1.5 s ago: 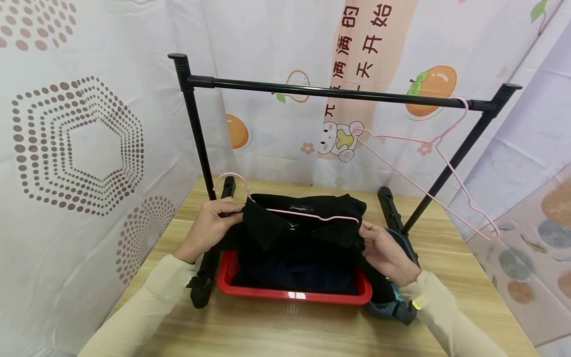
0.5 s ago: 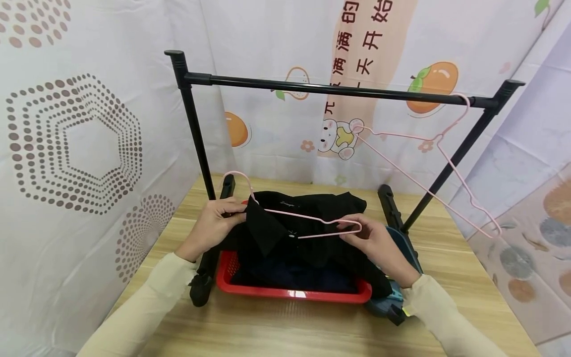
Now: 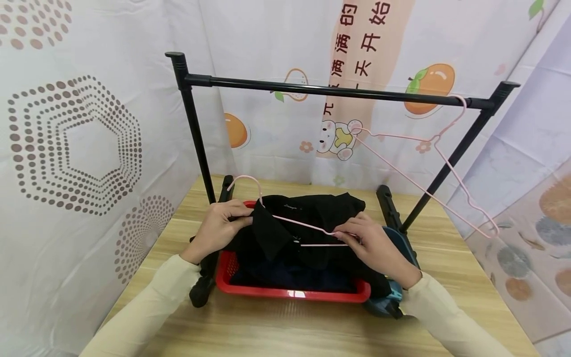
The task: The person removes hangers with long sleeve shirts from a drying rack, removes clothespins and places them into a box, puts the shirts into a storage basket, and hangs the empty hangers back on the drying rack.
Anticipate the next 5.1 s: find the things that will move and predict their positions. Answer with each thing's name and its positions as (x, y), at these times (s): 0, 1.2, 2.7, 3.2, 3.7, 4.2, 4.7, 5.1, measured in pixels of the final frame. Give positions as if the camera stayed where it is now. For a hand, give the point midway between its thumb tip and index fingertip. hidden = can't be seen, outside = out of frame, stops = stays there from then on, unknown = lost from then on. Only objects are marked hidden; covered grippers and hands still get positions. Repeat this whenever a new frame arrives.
black collared shirt: (308, 240) (308, 238) (307, 230) (310, 229) (309, 234) (307, 232) stops
pink wire hanger: (276, 217) (278, 217) (319, 198) (333, 197) (351, 194) (360, 187) (359, 185) (363, 183)
left hand: (252, 219) (254, 221) (244, 221) (242, 220) (244, 224) (248, 247) (235, 239) (215, 245)
right hand: (335, 238) (338, 238) (386, 234) (401, 237) (415, 238) (420, 237) (417, 236) (420, 232)

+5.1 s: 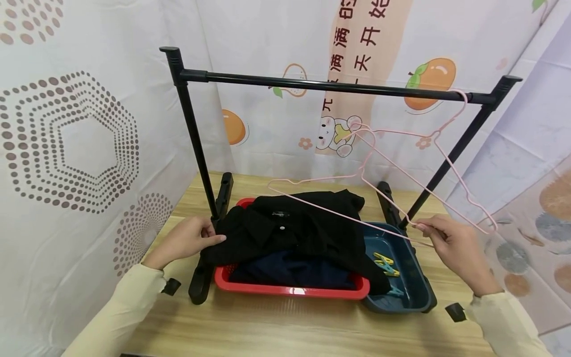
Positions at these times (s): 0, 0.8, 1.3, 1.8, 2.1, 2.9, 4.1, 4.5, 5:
pink wire hanger: (362, 179) (368, 169) (378, 153) (413, 134) (421, 134) (409, 141) stops
left hand: (214, 243) (218, 252) (218, 252) (218, 252) (219, 252) (218, 252) (214, 249) (215, 235) (248, 256)
right hand: (420, 229) (428, 225) (441, 215) (468, 204) (474, 203) (450, 214) (359, 256) (365, 250) (337, 240)

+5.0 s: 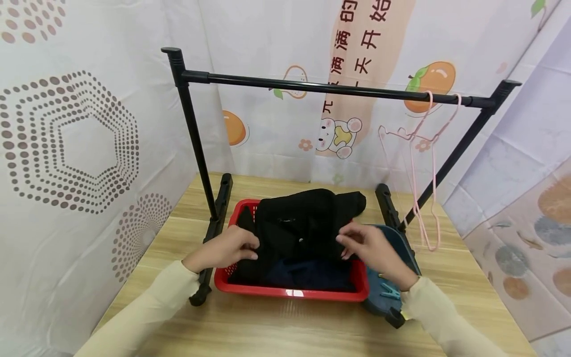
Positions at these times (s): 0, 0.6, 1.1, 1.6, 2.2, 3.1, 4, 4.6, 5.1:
left hand: (248, 257) (244, 252) (253, 212) (255, 214) (265, 211) (251, 250) (260, 204) (264, 204) (252, 198)
right hand: (337, 242) (332, 252) (338, 221) (331, 229) (327, 223) (330, 268) (353, 221) (348, 219) (351, 202)

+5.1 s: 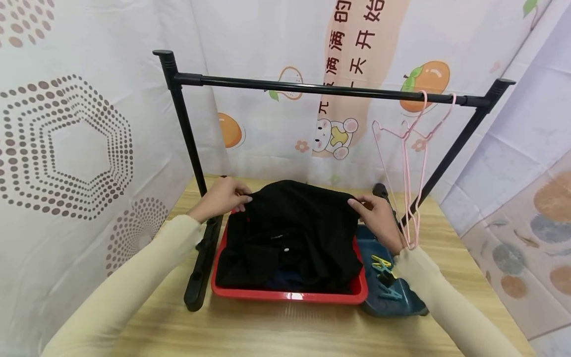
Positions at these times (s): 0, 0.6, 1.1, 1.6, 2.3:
black collared shirt: (295, 231) (289, 243) (287, 244) (288, 243) (290, 253)
left hand: (249, 201) (227, 262) (242, 243) (255, 207) (247, 259)
right hand: (348, 203) (337, 271) (327, 277) (327, 230) (329, 254)

